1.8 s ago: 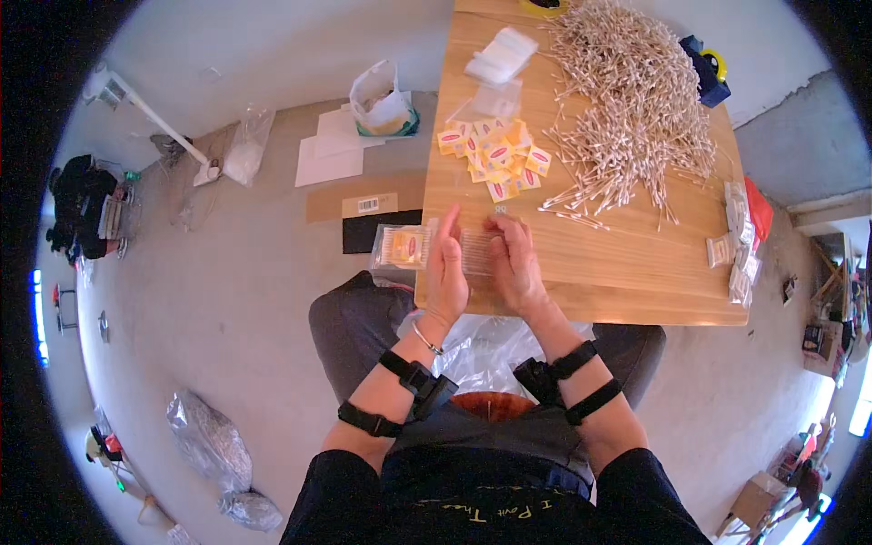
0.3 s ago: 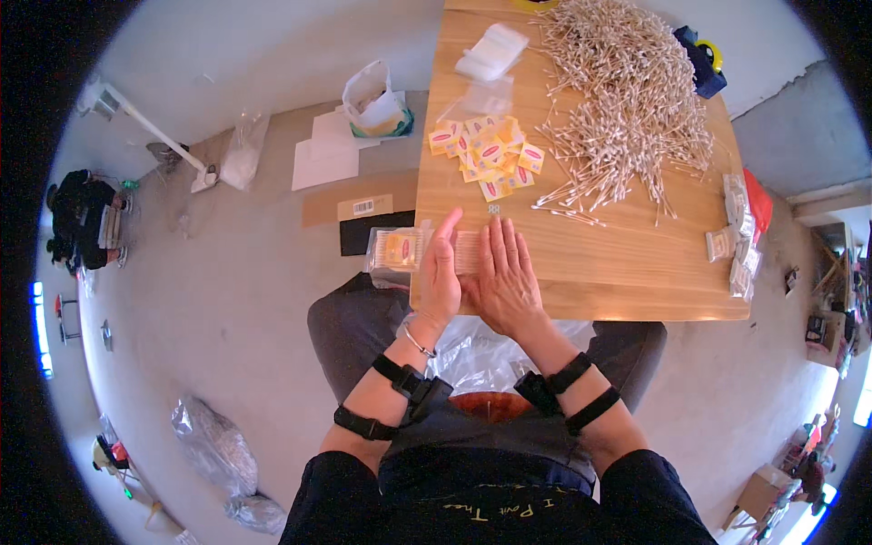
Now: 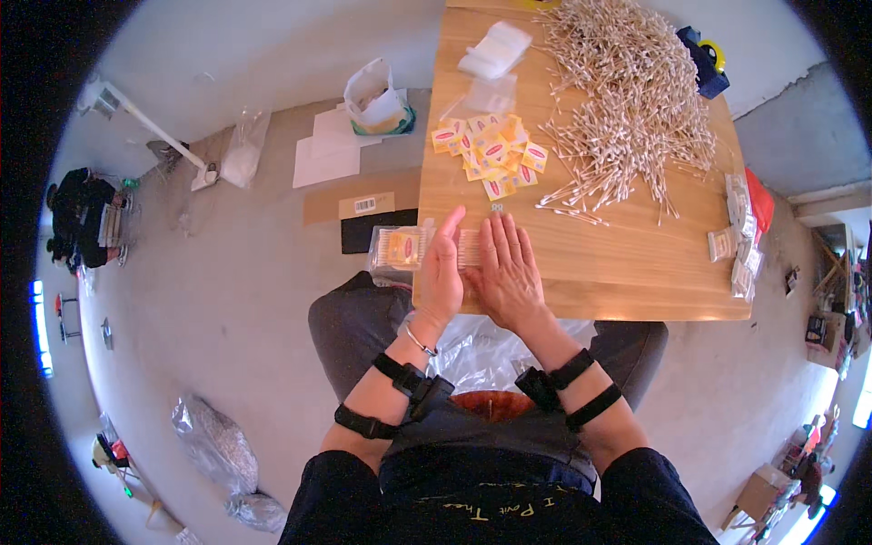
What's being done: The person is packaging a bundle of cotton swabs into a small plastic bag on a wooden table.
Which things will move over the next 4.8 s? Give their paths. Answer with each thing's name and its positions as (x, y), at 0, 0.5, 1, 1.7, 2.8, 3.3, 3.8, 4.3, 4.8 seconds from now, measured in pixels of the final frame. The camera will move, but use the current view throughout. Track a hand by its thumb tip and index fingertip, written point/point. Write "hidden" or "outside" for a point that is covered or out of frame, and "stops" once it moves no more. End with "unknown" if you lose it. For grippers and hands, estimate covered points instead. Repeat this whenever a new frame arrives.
right hand: (467, 271)/(489, 222) (459, 297)/(478, 239) (484, 260)/(500, 218) (499, 273)/(514, 211) (470, 285)/(493, 222) (475, 290)/(489, 225) (481, 283)/(492, 223) stops

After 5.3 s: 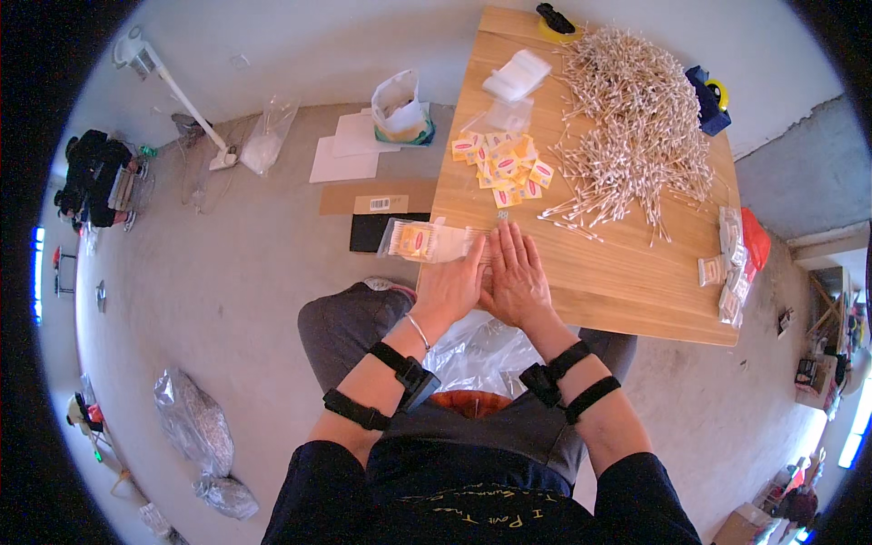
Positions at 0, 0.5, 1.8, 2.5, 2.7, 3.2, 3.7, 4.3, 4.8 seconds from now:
bundle of cotton swabs: (486, 245) (487, 245) (468, 252) (462, 251) (463, 250) (463, 252) (459, 252) (444, 249) (431, 247)
left hand: (481, 269)/(476, 236) (479, 265)/(477, 232) (452, 233)/(461, 211) (442, 228)/(458, 211) (445, 233)/(461, 215) (449, 233)/(463, 216) (415, 224)/(420, 199) (401, 223)/(412, 211) (400, 226)/(408, 208)

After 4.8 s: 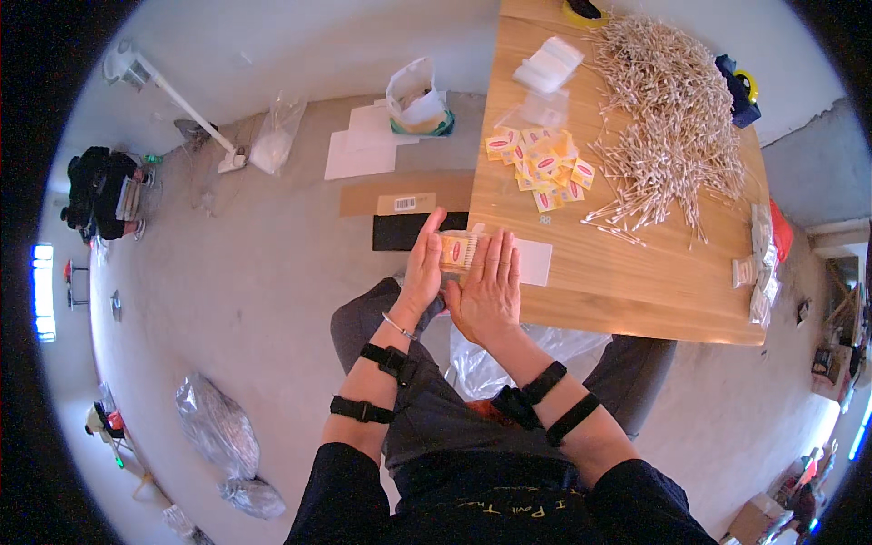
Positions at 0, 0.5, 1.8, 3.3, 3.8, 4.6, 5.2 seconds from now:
left hand: (434, 233)/(440, 210) (417, 226)/(435, 203) (415, 233)/(402, 216) (548, 284)/(551, 264) (549, 280)/(541, 237) (547, 278)/(536, 235) (542, 275)/(519, 225)
right hand: (453, 283)/(488, 238) (495, 248)/(520, 208) (578, 245)/(596, 219) (564, 265)/(557, 244) (601, 249)/(605, 235) (565, 244)/(561, 230) (560, 235)/(561, 227)

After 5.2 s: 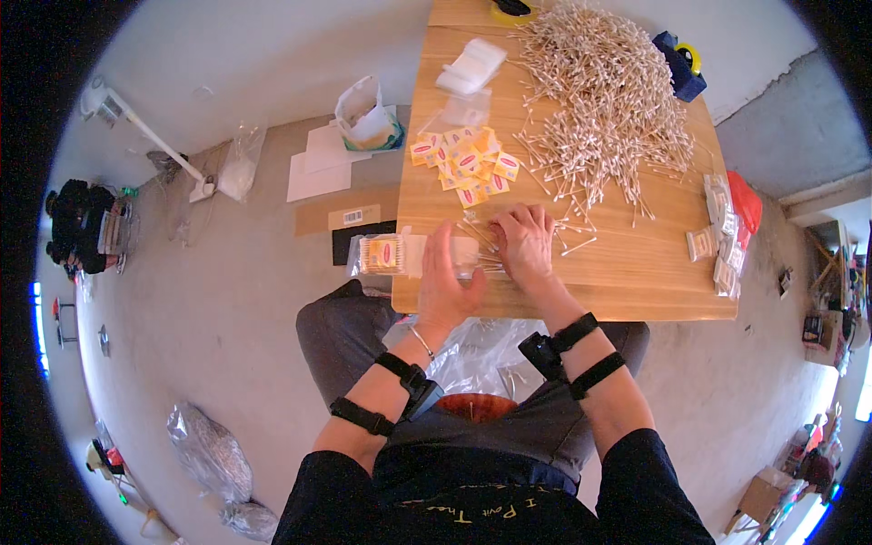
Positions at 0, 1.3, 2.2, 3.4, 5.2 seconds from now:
bundle of cotton swabs: (485, 252) (503, 260) (500, 261) (470, 260) (462, 258)
left hand: (477, 270)/(446, 223) (490, 269)/(479, 231) (488, 269)/(477, 237) (438, 248)/(436, 223) (430, 248)/(430, 220)
right hand: (494, 229)/(493, 221) (533, 265)/(529, 251) (525, 236)/(529, 231) (459, 296)/(477, 244) (496, 250)/(507, 211)

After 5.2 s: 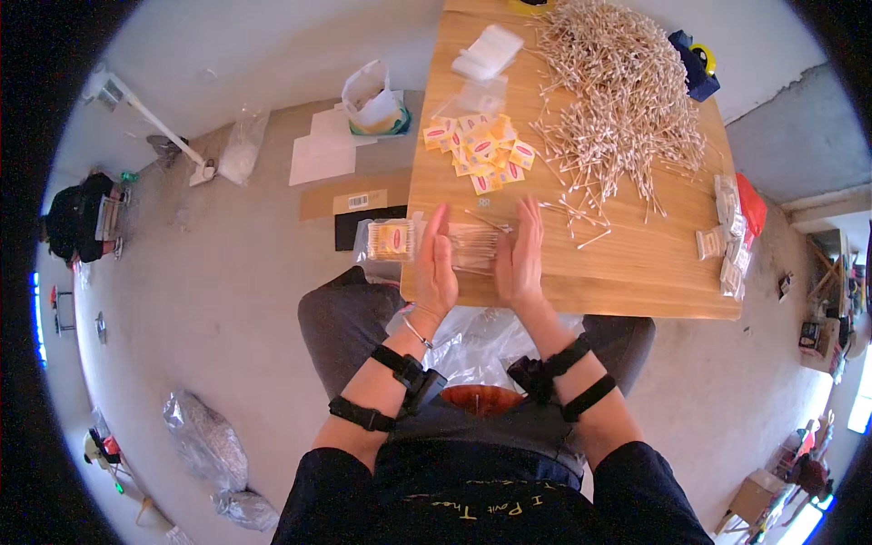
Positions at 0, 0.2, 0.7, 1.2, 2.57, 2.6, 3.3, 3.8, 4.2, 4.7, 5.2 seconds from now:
right hand: (509, 240)/(522, 201) (495, 235)/(491, 208) (484, 241)/(484, 215) (499, 243)/(501, 235) (454, 274)/(482, 221) (453, 275)/(482, 221) (475, 281)/(493, 216) (516, 239)/(532, 211) (498, 232)/(501, 206) (485, 232)/(497, 197) (452, 285)/(479, 230)

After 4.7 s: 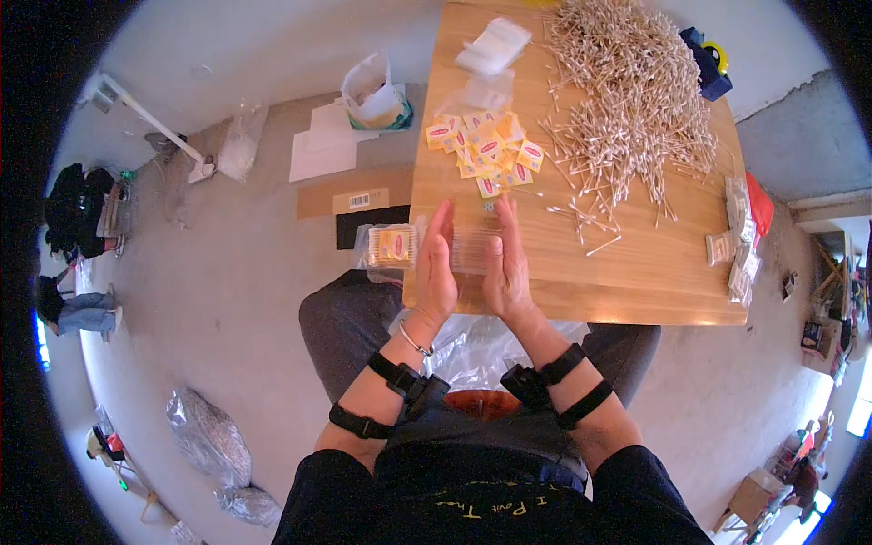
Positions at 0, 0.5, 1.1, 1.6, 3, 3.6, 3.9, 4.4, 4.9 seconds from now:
left hand: (436, 235)/(446, 201) (432, 237)/(439, 208) (430, 243)/(436, 211) (444, 257)/(441, 253) (448, 233)/(446, 205) (433, 233)/(449, 206) (428, 230)/(447, 206) (432, 233)/(450, 207) (473, 300)/(466, 269)
right hand: (490, 237)/(503, 200) (456, 290)/(484, 233) unknown

